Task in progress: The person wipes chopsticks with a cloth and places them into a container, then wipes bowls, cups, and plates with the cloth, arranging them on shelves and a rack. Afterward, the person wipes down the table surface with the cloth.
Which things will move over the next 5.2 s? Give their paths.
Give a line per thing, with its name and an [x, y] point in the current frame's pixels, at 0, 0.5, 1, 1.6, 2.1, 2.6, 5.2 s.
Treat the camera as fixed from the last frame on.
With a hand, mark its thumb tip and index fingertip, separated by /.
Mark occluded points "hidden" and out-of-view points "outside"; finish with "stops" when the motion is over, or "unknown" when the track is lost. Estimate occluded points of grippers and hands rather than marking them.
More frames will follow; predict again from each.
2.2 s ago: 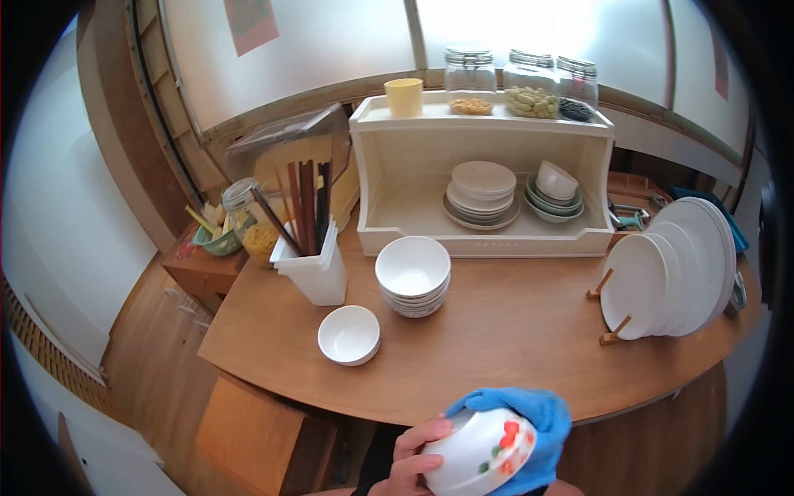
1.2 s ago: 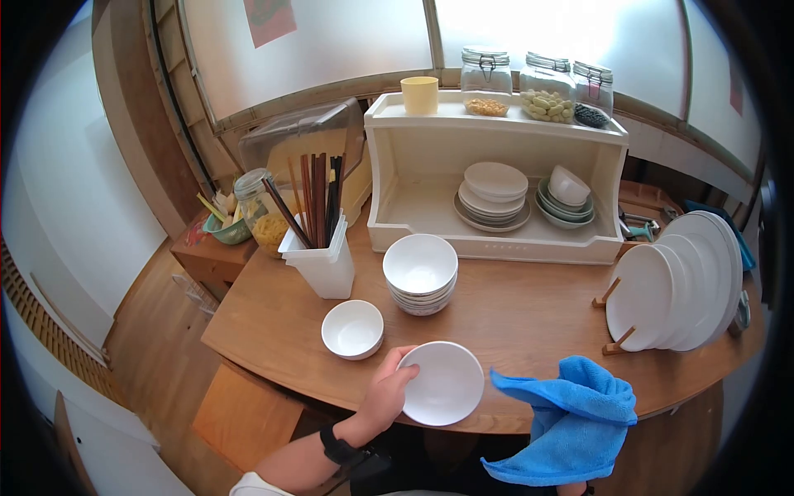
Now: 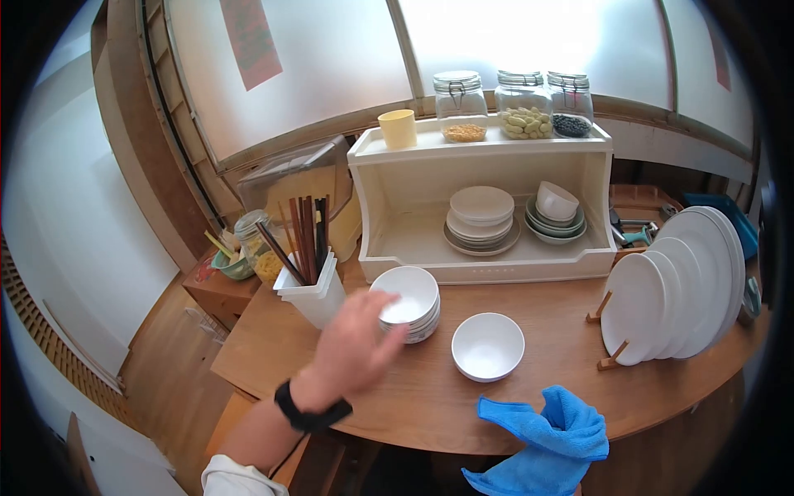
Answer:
blue cloth: [548, 444] [554, 449] [540, 431] [495, 460] [483, 450] [470, 457] hidden
white bowl with dark pattern: [407, 294] [404, 295] [455, 401] [486, 480] [466, 470] [469, 471] hidden
left hand: [403, 328]/[393, 297] [377, 289]/[374, 282] [415, 392]/[437, 365] outside outside outside unknown
right hand: [488, 463]/[501, 427] [500, 464]/[521, 422] [476, 471]/[501, 429] [434, 488]/[460, 441] [444, 482]/[458, 446] [416, 470]/[423, 428] unknown

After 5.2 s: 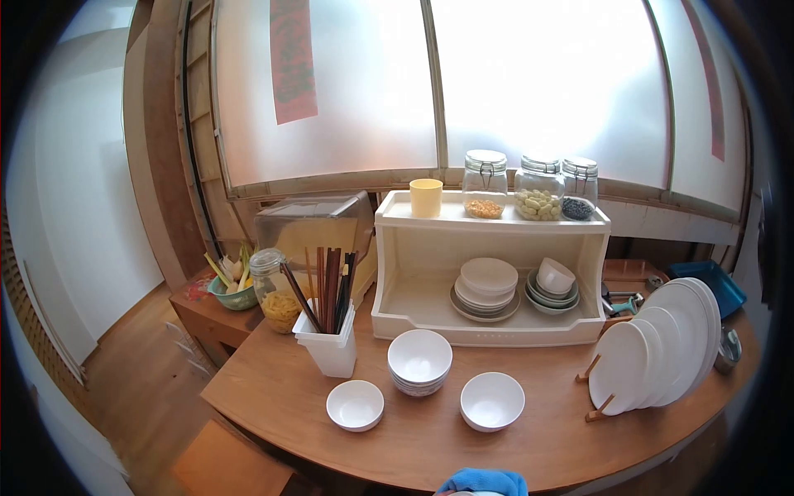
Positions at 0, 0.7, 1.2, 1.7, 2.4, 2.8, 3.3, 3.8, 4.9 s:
blue cloth: hidden hidden [485, 482] [441, 491] [529, 480] outside [555, 495] outside hidden
white bowl with dark pattern: hidden hidden [402, 470] [418, 459] [414, 455] [447, 464] [507, 390] [504, 396] [500, 409]

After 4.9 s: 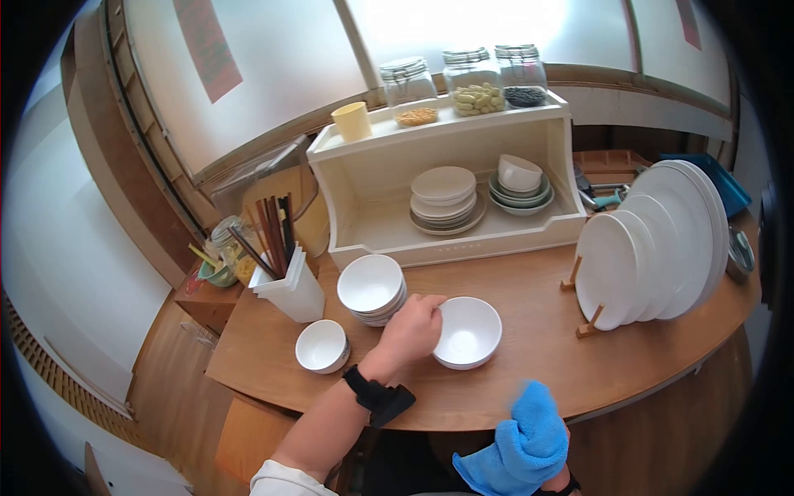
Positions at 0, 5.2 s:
white bowl with dark pattern: [466, 331] [450, 335]
left hand: [438, 311]/[440, 298] outside/[356, 456]

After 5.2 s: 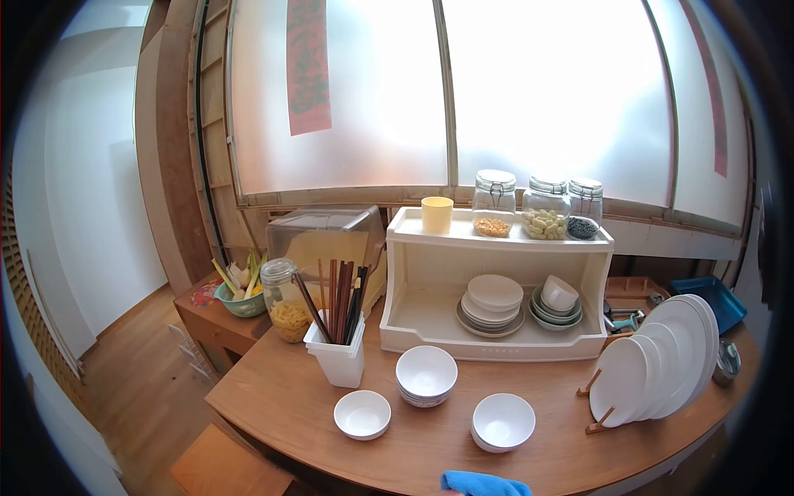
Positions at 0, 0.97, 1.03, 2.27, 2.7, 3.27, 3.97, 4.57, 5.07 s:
blue cloth: [486, 485] hidden hidden hidden hidden hidden [506, 482] [516, 483] [509, 480]
left hand: outside outside outside/[463, 493] unknown
right hand: outside/[455, 464] outside/[474, 475] outside/[475, 476] unknown

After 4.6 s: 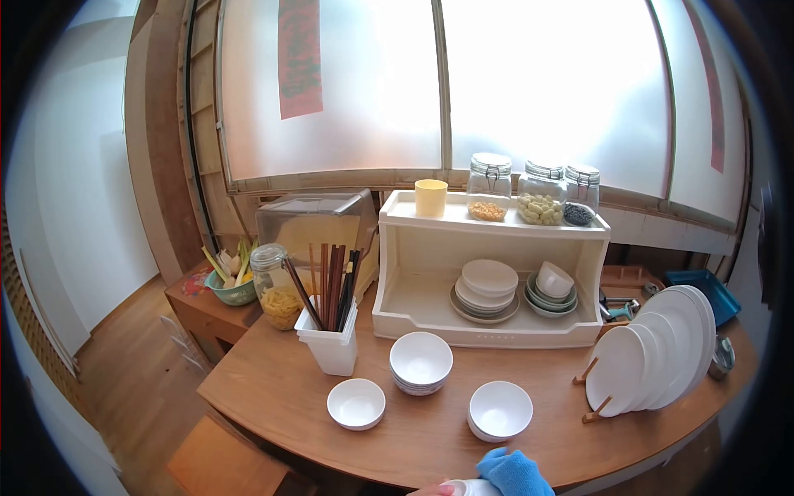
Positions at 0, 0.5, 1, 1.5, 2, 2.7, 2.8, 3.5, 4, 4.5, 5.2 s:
blue cloth: [515, 474] [508, 472] [521, 465] [480, 471] hidden hidden hidden hidden hidden hidden hidden
white bowl with dark pattern: [473, 489] [471, 487] [480, 487] [472, 486] [454, 480] [483, 410] [491, 404] [507, 405] [503, 410] [504, 411] [502, 403]
left hand: outside outside outside outside [421, 479]/[430, 461] [458, 400]/[465, 395] [470, 394]/[474, 390] [488, 390]/[482, 394] [485, 394]/[473, 398] [486, 402]/[475, 399] [408, 357]/[386, 346]
right hand: [502, 477]/[498, 458] [492, 473]/[492, 452] [481, 481]/[485, 457] [448, 484]/[459, 457] unknown

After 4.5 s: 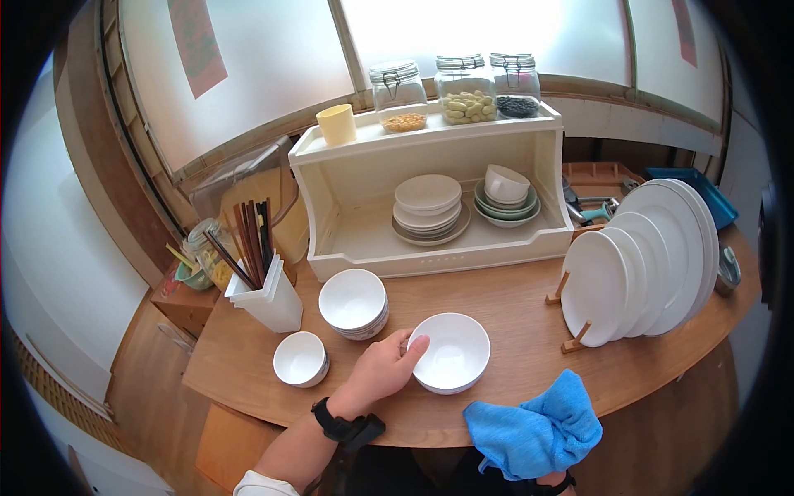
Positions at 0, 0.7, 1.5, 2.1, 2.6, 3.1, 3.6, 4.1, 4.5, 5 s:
blue cloth: hidden hidden hidden hidden [452, 463] [418, 455] [454, 435] [455, 450] [439, 467] [458, 461]
white bowl: [351, 299] [353, 298] [352, 336] [422, 487] [414, 473] [423, 479] [408, 472] [421, 481] [408, 482] [412, 480]
left hand: [424, 342]/[419, 338] [333, 302]/[315, 293] [316, 340]/[311, 318] outside outside outside outside/[375, 494] outside outside outside

